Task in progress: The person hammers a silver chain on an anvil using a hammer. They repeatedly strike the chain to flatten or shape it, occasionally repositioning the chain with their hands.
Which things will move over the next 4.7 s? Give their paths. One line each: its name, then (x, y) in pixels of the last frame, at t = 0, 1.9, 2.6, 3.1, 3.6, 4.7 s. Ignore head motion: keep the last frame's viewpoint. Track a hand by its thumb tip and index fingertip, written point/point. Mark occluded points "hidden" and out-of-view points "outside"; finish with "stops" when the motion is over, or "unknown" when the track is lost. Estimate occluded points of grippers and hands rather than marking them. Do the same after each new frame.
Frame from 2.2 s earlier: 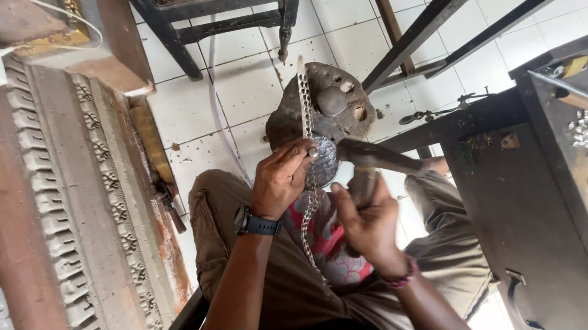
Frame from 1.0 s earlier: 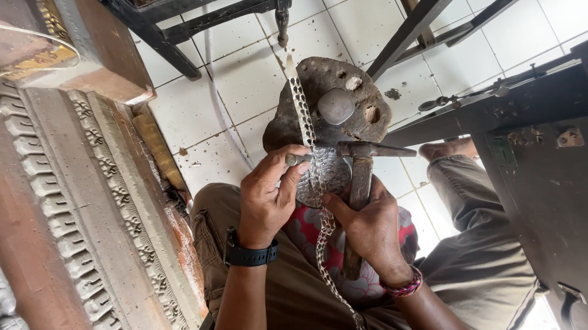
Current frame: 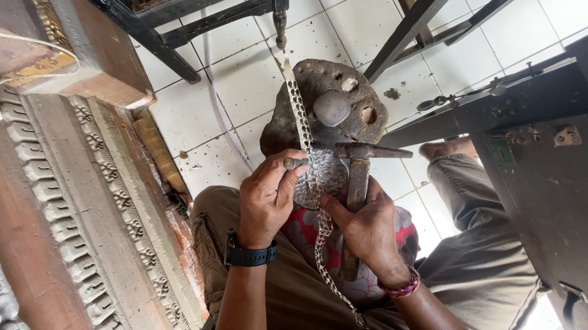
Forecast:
perforated silver chain strip: (318, 192) (308, 213) (308, 207) (307, 205) (312, 196) (360, 201)
wooden-handled hammer: (358, 169) (521, 301) (410, 144) (368, 168) (347, 182) (412, 192)
small steel punch: (294, 163) (295, 166) (295, 163) (297, 158) (280, 162) (286, 171)
round dimpled metal anvil block: (321, 178) (321, 178) (321, 178) (321, 178) (321, 178) (314, 158)
left hand: (304, 167)/(304, 155) (297, 169)/(300, 159) (300, 170)/(301, 157) (302, 168)/(301, 162) (284, 166)/(289, 157) (342, 190)/(282, 144)
right hand: (325, 197)/(345, 198) (444, 251)/(461, 232) (375, 225)/(378, 179) (342, 204)/(373, 192) (313, 206)/(326, 202) (366, 219)/(383, 220)

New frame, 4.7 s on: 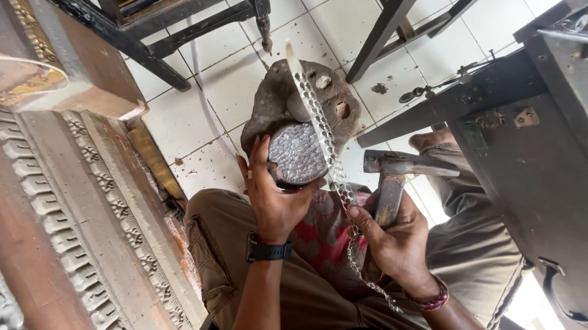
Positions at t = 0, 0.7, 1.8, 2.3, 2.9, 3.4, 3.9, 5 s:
perforated silver chain strip: (344, 192) (314, 190) (312, 189) (315, 187) (316, 185) (316, 188) (318, 198) (312, 204)
wooden-handled hammer: (392, 181) (349, 172) (352, 173) (357, 175) (356, 176) (352, 174) (373, 189) (321, 174)
small steel punch: (271, 168) (239, 167) (264, 151) (286, 155) (290, 157) (294, 159) (297, 155) (300, 158)
left hand: (326, 183)/(265, 143) (236, 174)/(252, 171) (255, 149)/(265, 144) (294, 161)/(297, 153) (299, 162)/(296, 155) (303, 163)/(299, 158) (305, 163)/(300, 151) (300, 168)/(300, 153)
right hand: (351, 209)/(367, 209) (316, 198)/(329, 197) (323, 199)/(330, 193) (325, 201)/(333, 195) (325, 203)/(337, 201) (337, 194)/(347, 204) (357, 219)/(360, 189) (335, 210)/(326, 171)

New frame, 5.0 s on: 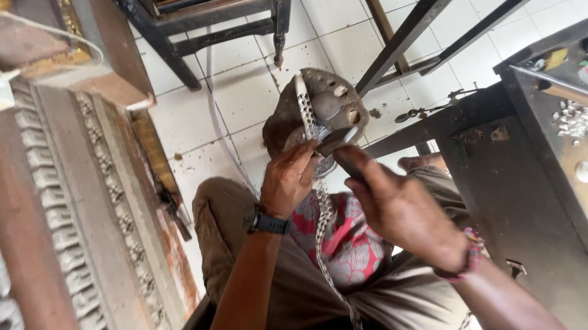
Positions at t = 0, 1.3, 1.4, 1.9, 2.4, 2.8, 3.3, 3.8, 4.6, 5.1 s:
perforated silver chain strip: (322, 192) (318, 181) (318, 180) (317, 178) (316, 178) (316, 180) (331, 184) (347, 189) (461, 219) (526, 247)
wooden-handled hammer: (344, 154) (350, 159) (350, 159) (349, 157) (348, 159) (349, 159) (375, 163) (349, 94) (385, 108) (385, 108)
small steel punch: (315, 151) (300, 146) (300, 146) (301, 147) (300, 147) (272, 147) (292, 157) (307, 174) (367, 199) (429, 224)
left hand: (315, 160)/(316, 147) (311, 151)/(310, 143) (311, 149)/(310, 141) (310, 151)/(310, 143) (308, 150)/(308, 142) (277, 144)/(286, 146) (326, 159)/(308, 165) (338, 173)/(319, 181) (431, 216)/(426, 189) (482, 254)/(442, 245)
right hand: (351, 186)/(349, 150) (316, 176)/(332, 177) (318, 178)/(335, 178) (320, 179)/(335, 178) (319, 179)/(335, 179) (320, 180)/(335, 179) (355, 182)/(378, 192) (346, 118)/(349, 103) (513, 202)/(487, 197) (576, 210)/(559, 221)

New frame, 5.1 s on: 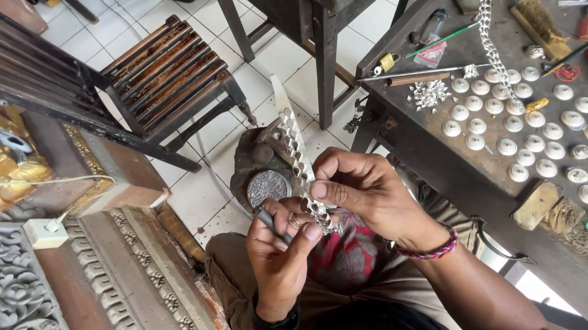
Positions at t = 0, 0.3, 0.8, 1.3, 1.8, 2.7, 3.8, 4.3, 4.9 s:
perforated silver chain strip: (322, 216) (317, 223) (312, 224) (311, 225) (317, 220) (323, 218) (332, 212) (325, 216) (305, 203)
small steel punch: (271, 223) (276, 234) (273, 235) (275, 240) (285, 242) (287, 237) (296, 225) (284, 223) (261, 214)
left hand: (312, 229)/(287, 232) (318, 234)/(290, 240) (310, 233)/(287, 242) (312, 233)/(289, 247) (321, 233)/(295, 247) (322, 230)/(299, 244) (328, 217)/(308, 231) (321, 222)/(296, 232) (293, 202)/(270, 221)
right hand: (314, 190)/(322, 196) (322, 201)/(320, 205) (322, 231)/(320, 217) (322, 232)/(317, 219) (326, 223)/(323, 213) (341, 213)/(333, 212) (447, 95)/(443, 96) (336, 218)/(327, 233) (314, 213)/(314, 218)

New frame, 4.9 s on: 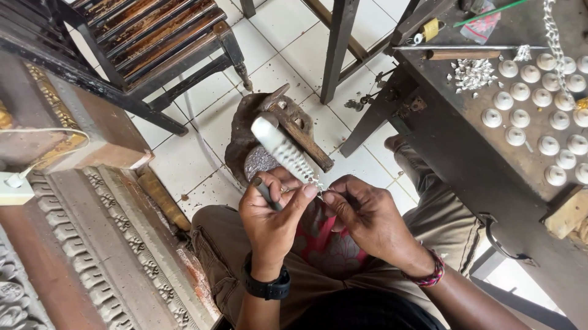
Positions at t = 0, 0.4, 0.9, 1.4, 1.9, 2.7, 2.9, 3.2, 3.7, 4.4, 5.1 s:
perforated silver chain strip: (318, 186) (304, 188) (288, 188) (287, 181) (284, 188) (281, 186) (282, 187) (283, 187) (284, 188) (279, 187) (282, 193)
wooden-handled hammer: (288, 122) (288, 122) (288, 122) (288, 122) (288, 122) (288, 122) (288, 122) (288, 122) (288, 122) (284, 115) (300, 126)
small steel punch: (266, 193) (254, 177) (221, 170) (227, 161) (236, 162) (249, 164) (256, 163) (256, 165) (258, 166) (257, 167) (259, 159)
left hand: (306, 183)/(276, 203) (290, 166)/(268, 187) (220, 170)/(228, 160) (225, 161)/(226, 153) (229, 159)/(234, 156) (258, 164)/(255, 154) (263, 166)/(259, 156) (263, 166)/(260, 157) (267, 168)/(264, 159) (268, 167)/(266, 159) (266, 165)/(261, 156)
right hand: (327, 198)/(325, 203) (311, 196)/(310, 203) (293, 187)/(293, 187) (287, 183)/(286, 181) (282, 183)/(286, 176) (281, 180)/(285, 175) (282, 181)/(286, 176) (282, 181)/(286, 176) (282, 183)/(286, 177) (288, 142)/(284, 117) (300, 166)/(300, 130)

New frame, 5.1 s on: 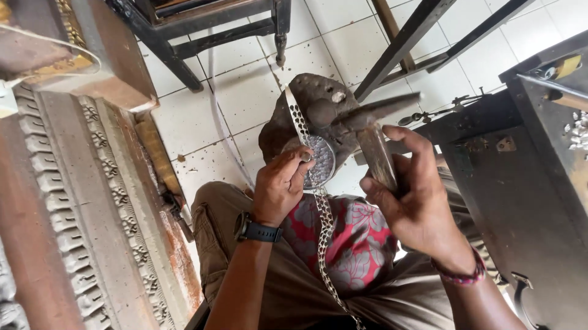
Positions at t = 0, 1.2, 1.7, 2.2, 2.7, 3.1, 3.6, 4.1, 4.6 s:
perforated silver chain strip: (322, 202) (316, 205) (317, 212) (312, 211) (308, 202) (310, 195) stops
wooden-handled hammer: (371, 134) (547, 238) (520, 250) (325, 174) (342, 165) (343, 158) stops
small steel punch: (305, 156) (303, 158) (308, 165) (305, 166) (301, 167) (292, 156) (293, 156) (292, 157) (293, 161)
left hand: (311, 164)/(309, 154) (304, 169)/(308, 161) (307, 172)/(311, 163) (306, 173)/(308, 161) (308, 173)/(308, 161) (300, 158)/(300, 148) (301, 159)/(300, 149) (300, 161)/(300, 149) (301, 164)/(302, 155)
right hand: (367, 183)/(387, 143) (415, 193)/(436, 197) (390, 224)/(426, 195) (343, 212)/(332, 175) (312, 194)/(332, 196) (314, 191)/(331, 186) stops

